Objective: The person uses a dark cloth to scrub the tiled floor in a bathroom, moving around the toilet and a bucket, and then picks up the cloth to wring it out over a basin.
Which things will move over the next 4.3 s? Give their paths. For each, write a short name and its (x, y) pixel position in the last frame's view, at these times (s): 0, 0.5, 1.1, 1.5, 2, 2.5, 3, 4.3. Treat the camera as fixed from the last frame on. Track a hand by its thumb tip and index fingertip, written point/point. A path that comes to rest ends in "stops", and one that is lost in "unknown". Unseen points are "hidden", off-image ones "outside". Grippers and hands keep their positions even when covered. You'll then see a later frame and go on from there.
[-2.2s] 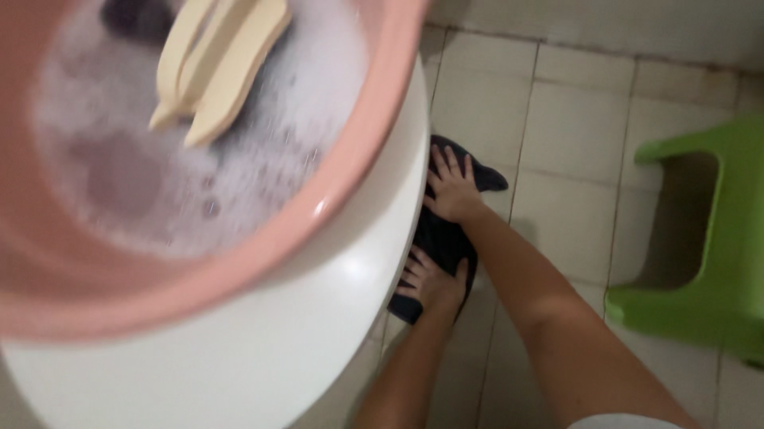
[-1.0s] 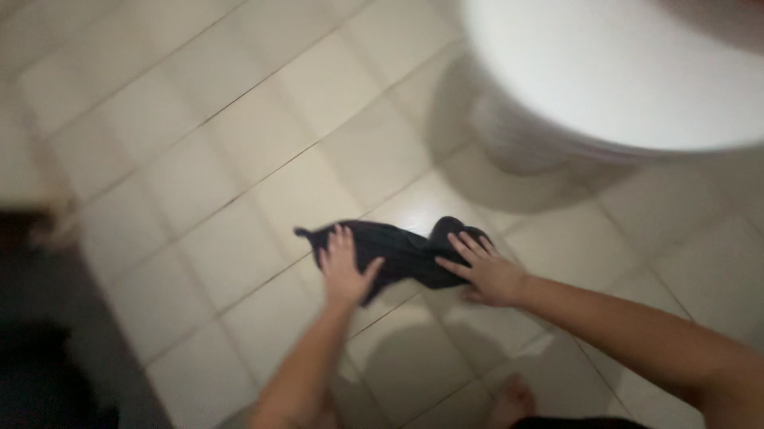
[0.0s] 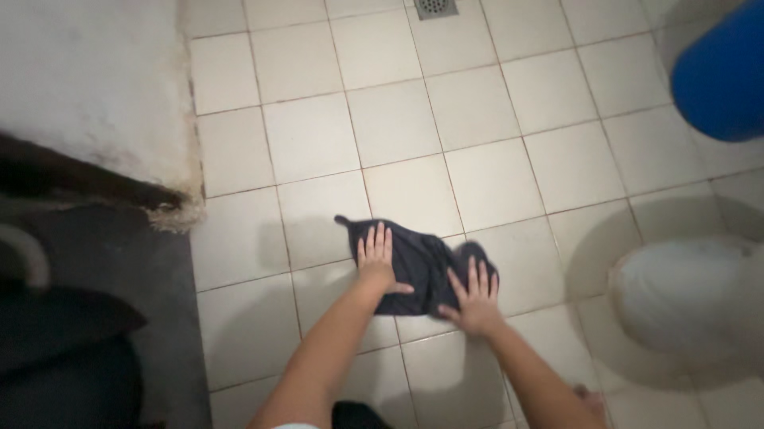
dark cleaning cloth: (418, 271) (427, 193) (381, 266) (358, 202) (346, 144) (387, 226) (367, 143) (345, 79)
left hand: (410, 292)/(384, 229) (420, 222)/(381, 176) (366, 313)/(335, 256) (369, 211)/(312, 191) (358, 160)/(305, 134) (402, 250)/(364, 218) (384, 165)/(333, 140) (361, 94)/(310, 77)
right hand: (439, 310)/(450, 269) (453, 198)/(460, 165) (419, 269)/(401, 235) (385, 205)/(380, 159) (368, 151)/(367, 109) (408, 235)/(409, 195) (389, 154)/(388, 112) (362, 82)/(361, 51)

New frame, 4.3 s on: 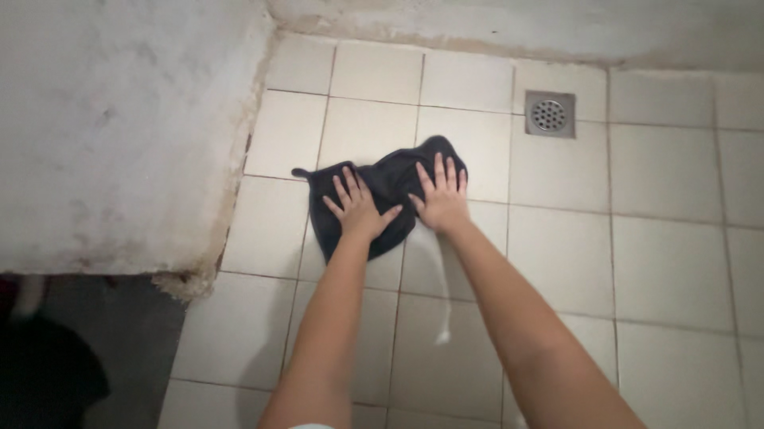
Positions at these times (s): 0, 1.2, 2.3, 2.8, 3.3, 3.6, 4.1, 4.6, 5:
dark cleaning cloth: (389, 188) (443, 241) (473, 307) (480, 287) (471, 297) (386, 350) (305, 335) (304, 208) (312, 238)
left hand: (402, 210)/(352, 172) (442, 258)/(430, 219) (472, 321)/(470, 283) (477, 299)/(473, 261) (469, 320)/(464, 276) (391, 373)/(361, 330) (309, 341)/(264, 312) (312, 223)/(278, 183) (320, 247)/(290, 211)
right hand: (407, 198)/(417, 163) (459, 246)/(484, 221) (491, 315)/(524, 303) (497, 291)/(530, 272) (490, 304)/(520, 279) (407, 358)/(424, 320) (319, 330)/(338, 289) (319, 204)/(332, 160) (328, 243)/(344, 205)

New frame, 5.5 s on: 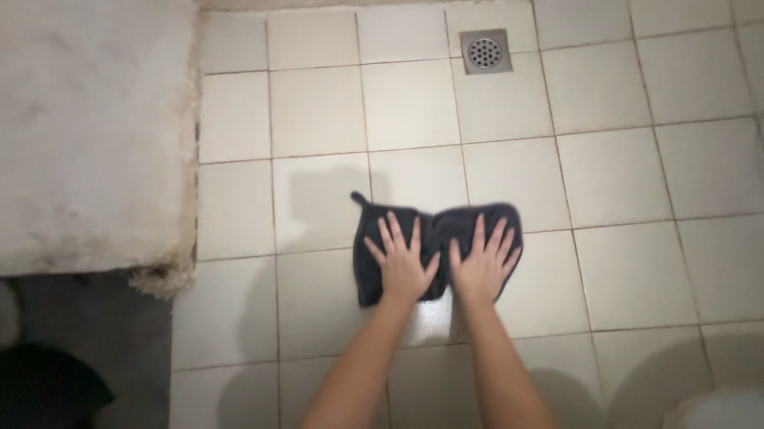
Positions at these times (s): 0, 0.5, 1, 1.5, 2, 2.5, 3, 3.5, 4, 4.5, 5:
dark cleaning cloth: (434, 248) (472, 200) (439, 159) (441, 128) (460, 209) (547, 241) (613, 211) (616, 213) (611, 265) (651, 252) (594, 297)
left hand: (439, 255)/(415, 219) (480, 222)/(450, 174) (445, 184)/(417, 146) (442, 150)/(430, 114) (458, 227)/(462, 187) (543, 254)/(537, 206) (611, 218)/(606, 171) (611, 227)/(606, 180) (608, 283)/(624, 249) (645, 274)/(666, 241) (583, 323)/(611, 290)
right hand: (453, 243)/(483, 217) (488, 196)/(517, 162) (450, 150)/(472, 111) (450, 115)/(468, 82) (469, 224)/(490, 197) (567, 247)/(614, 233) (635, 216)/(683, 196) (638, 219)/(683, 203) (633, 279)/(679, 274) (673, 269)/(718, 271) (615, 317)/(664, 324)

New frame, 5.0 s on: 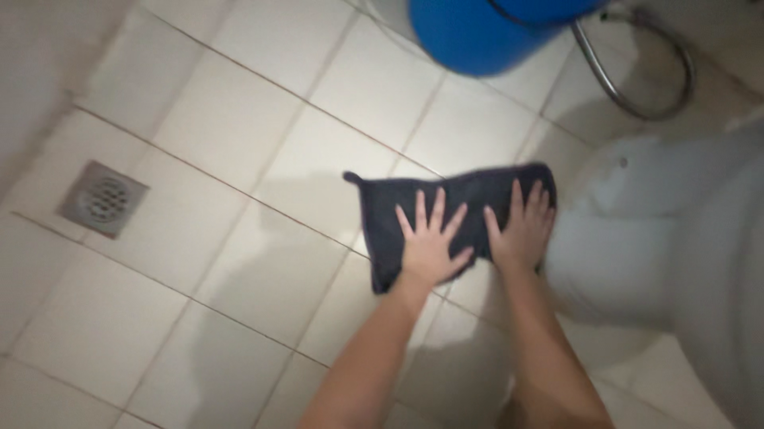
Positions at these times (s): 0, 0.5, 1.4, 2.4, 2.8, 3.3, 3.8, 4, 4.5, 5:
dark cleaning cloth: (460, 218) (466, 143) (223, 307) (139, 283) (143, 318) (143, 314) hidden hidden hidden hidden
left hand: (471, 253)/(464, 204) (484, 175)/(472, 126) (249, 322)/(199, 304) (166, 285)/(107, 281) (183, 327)/(114, 324) (101, 321)/(109, 317) unknown
right hand: (487, 212)/(520, 182) (492, 127)/(524, 93) (242, 291)/(231, 245) (155, 258)/(129, 218) (163, 289)/(130, 247) (108, 257)/(149, 246) unknown

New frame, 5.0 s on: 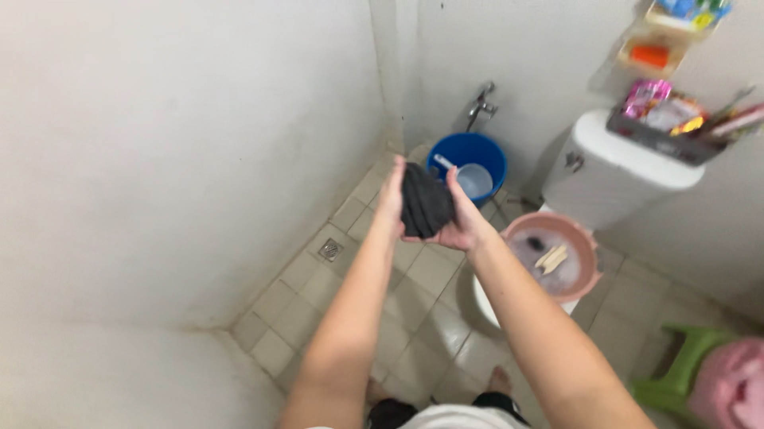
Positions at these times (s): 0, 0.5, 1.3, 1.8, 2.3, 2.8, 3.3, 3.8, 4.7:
dark cleaning cloth: (425, 201) (584, 170) (733, 188) (735, 126) (675, 116) (701, 135) (713, 151) (672, 141) (607, 127)
left hand: (399, 160)/(416, 163) (580, 121)/(575, 121) outside/(760, 134) (751, 88)/(754, 85) (679, 113)/(674, 116) (678, 81)/(687, 98) (739, 79)/(713, 99) (682, 110)/(668, 129) (569, 149)/(574, 123)
right hand: (460, 168)/(411, 184) (577, 192)/(573, 195) outside/(686, 185) (728, 145)/(703, 139) (653, 157)/(652, 161) (751, 109)/(688, 128) (701, 151)/(679, 151) (686, 158)/(681, 143) (636, 112)/(632, 103)

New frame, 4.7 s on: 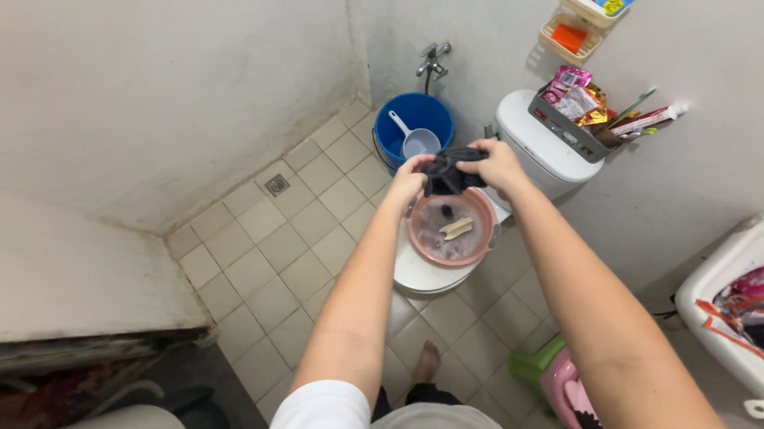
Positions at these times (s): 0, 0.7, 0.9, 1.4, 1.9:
dark cleaning cloth: (449, 170) (354, 128) (352, 114) (346, 157) (330, 174)
left hand: (423, 182)/(435, 160) (312, 117)/(315, 106) (296, 98)/(298, 92) (334, 166)/(320, 145) (316, 202)/(309, 198)
right hand: (460, 164)/(463, 155) (389, 73)/(390, 76) (379, 65)/(379, 68) (361, 101)/(364, 102) (330, 106)/(324, 102)

